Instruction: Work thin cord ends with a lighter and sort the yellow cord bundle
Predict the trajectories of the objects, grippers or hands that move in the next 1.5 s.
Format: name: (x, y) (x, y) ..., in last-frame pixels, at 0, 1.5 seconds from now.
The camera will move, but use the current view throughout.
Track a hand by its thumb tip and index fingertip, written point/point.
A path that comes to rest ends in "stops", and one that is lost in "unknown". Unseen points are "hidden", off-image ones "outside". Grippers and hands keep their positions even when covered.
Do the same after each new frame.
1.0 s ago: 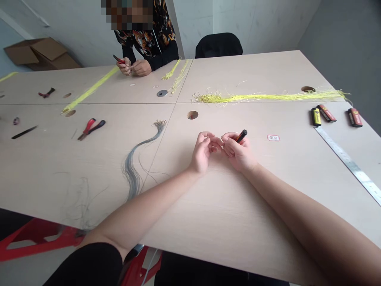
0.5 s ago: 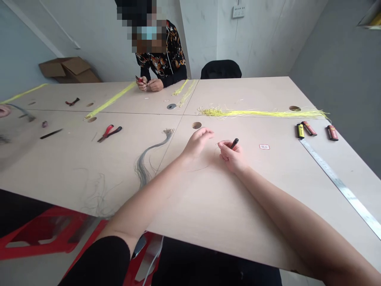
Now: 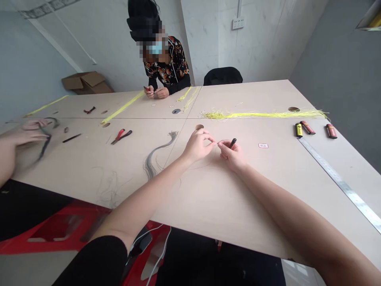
red lighter with black top: (232, 144) (280, 166)
single thin grey cord: (215, 143) (251, 163)
left hand: (214, 143)/(214, 144) (217, 135)/(214, 138)
right hand: (218, 144)/(219, 146) (265, 171)/(270, 176)

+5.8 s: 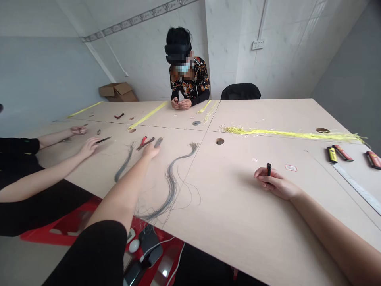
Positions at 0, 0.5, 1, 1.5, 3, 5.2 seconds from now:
red lighter with black top: (268, 172) (269, 171) (267, 172) (267, 173) (263, 176) (257, 177)
grey cord bundle: hidden (135, 174) (143, 168) (155, 181) (143, 185) (157, 183)
right hand: (260, 177)/(257, 178) (258, 177)/(256, 178) (257, 178)/(256, 180) (257, 179)/(255, 181) (255, 182)/(253, 184) (256, 186)/(251, 185)

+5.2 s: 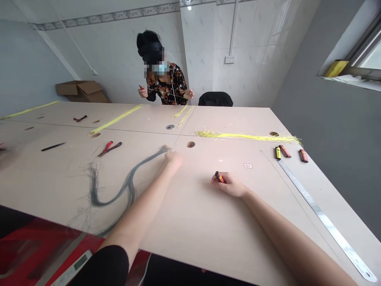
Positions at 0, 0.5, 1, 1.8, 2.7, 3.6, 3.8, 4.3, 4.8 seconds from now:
red lighter with black top: (220, 178) (219, 178) (221, 180) (213, 186) (217, 185) stops
yellow cord bundle: (245, 137) (245, 137) (245, 137) (245, 137) (239, 135) stops
left hand: (184, 163)/(181, 162) (219, 139)/(216, 133) (214, 139)/(210, 135) (216, 140)/(214, 134) stops
right hand: (217, 186)/(213, 185) (217, 186)/(213, 185) (217, 186)/(214, 186) (205, 193)/(208, 172) (248, 134)/(247, 138) (223, 133)/(221, 136) (222, 133)/(221, 137) (224, 133)/(223, 135) (224, 132)/(223, 132)

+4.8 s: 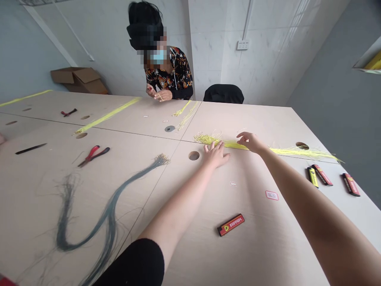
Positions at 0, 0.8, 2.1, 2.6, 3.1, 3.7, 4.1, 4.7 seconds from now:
right hand: (238, 141)/(237, 141) (241, 145)/(237, 147) (246, 152)/(244, 156) (245, 154)/(242, 155) (234, 131)/(231, 130) (216, 134)/(213, 132) (237, 142)/(233, 142) (250, 153)/(244, 148)

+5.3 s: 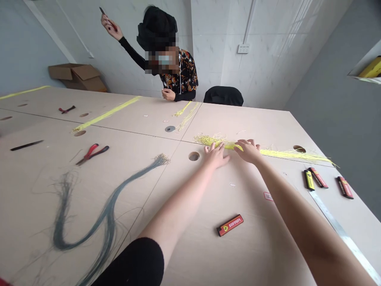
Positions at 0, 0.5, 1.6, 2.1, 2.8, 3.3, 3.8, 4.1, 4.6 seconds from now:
left hand: (230, 155)/(225, 145) (227, 149)/(225, 146) (228, 146)/(218, 140) (226, 146)/(215, 141) (225, 146)/(214, 141) stops
right hand: (235, 147)/(234, 146) (234, 151)/(230, 147) (233, 151)/(231, 145) (250, 146)/(249, 148) (266, 143)/(263, 150) (272, 137)/(271, 142) (230, 143)/(227, 145) (246, 143)/(242, 148) (221, 139)/(216, 139)

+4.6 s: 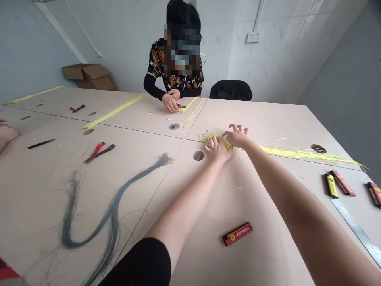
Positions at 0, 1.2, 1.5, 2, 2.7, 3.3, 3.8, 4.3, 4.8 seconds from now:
left hand: (229, 145)/(220, 139) (229, 145)/(219, 140) (229, 145)/(219, 140) (229, 146)/(219, 139) (229, 145)/(224, 142) (228, 147)/(232, 141) (227, 142)/(219, 138) (234, 146)/(237, 145) (231, 144)/(232, 144)
right hand: (228, 137)/(222, 137) (239, 139)/(239, 143) (248, 140)/(247, 142) (235, 138)/(232, 143) (245, 141)/(242, 144) (245, 151)/(241, 143) (252, 149)/(248, 144) (251, 150)/(245, 150) (267, 147)/(262, 146)

